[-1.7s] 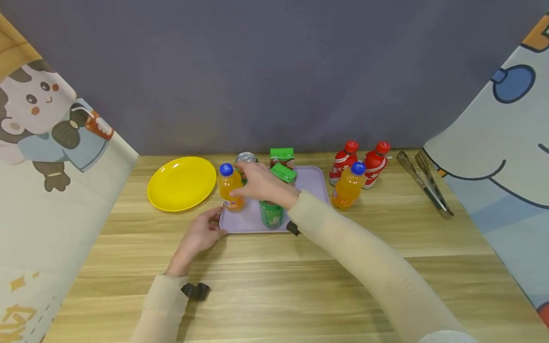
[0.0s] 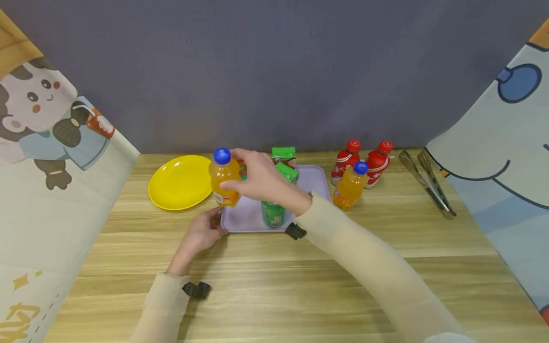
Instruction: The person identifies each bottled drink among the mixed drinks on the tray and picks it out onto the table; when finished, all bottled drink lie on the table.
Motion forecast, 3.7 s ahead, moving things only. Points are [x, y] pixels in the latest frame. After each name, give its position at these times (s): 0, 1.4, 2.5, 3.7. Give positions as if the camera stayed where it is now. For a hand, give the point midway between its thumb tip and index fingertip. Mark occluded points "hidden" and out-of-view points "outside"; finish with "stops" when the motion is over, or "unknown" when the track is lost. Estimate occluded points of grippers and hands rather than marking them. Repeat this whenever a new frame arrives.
orange drink bottle with blue cap: [225, 179] [335, 187] [378, 202] [383, 191]
right hand: [222, 171] [341, 180] [387, 193] [395, 180]

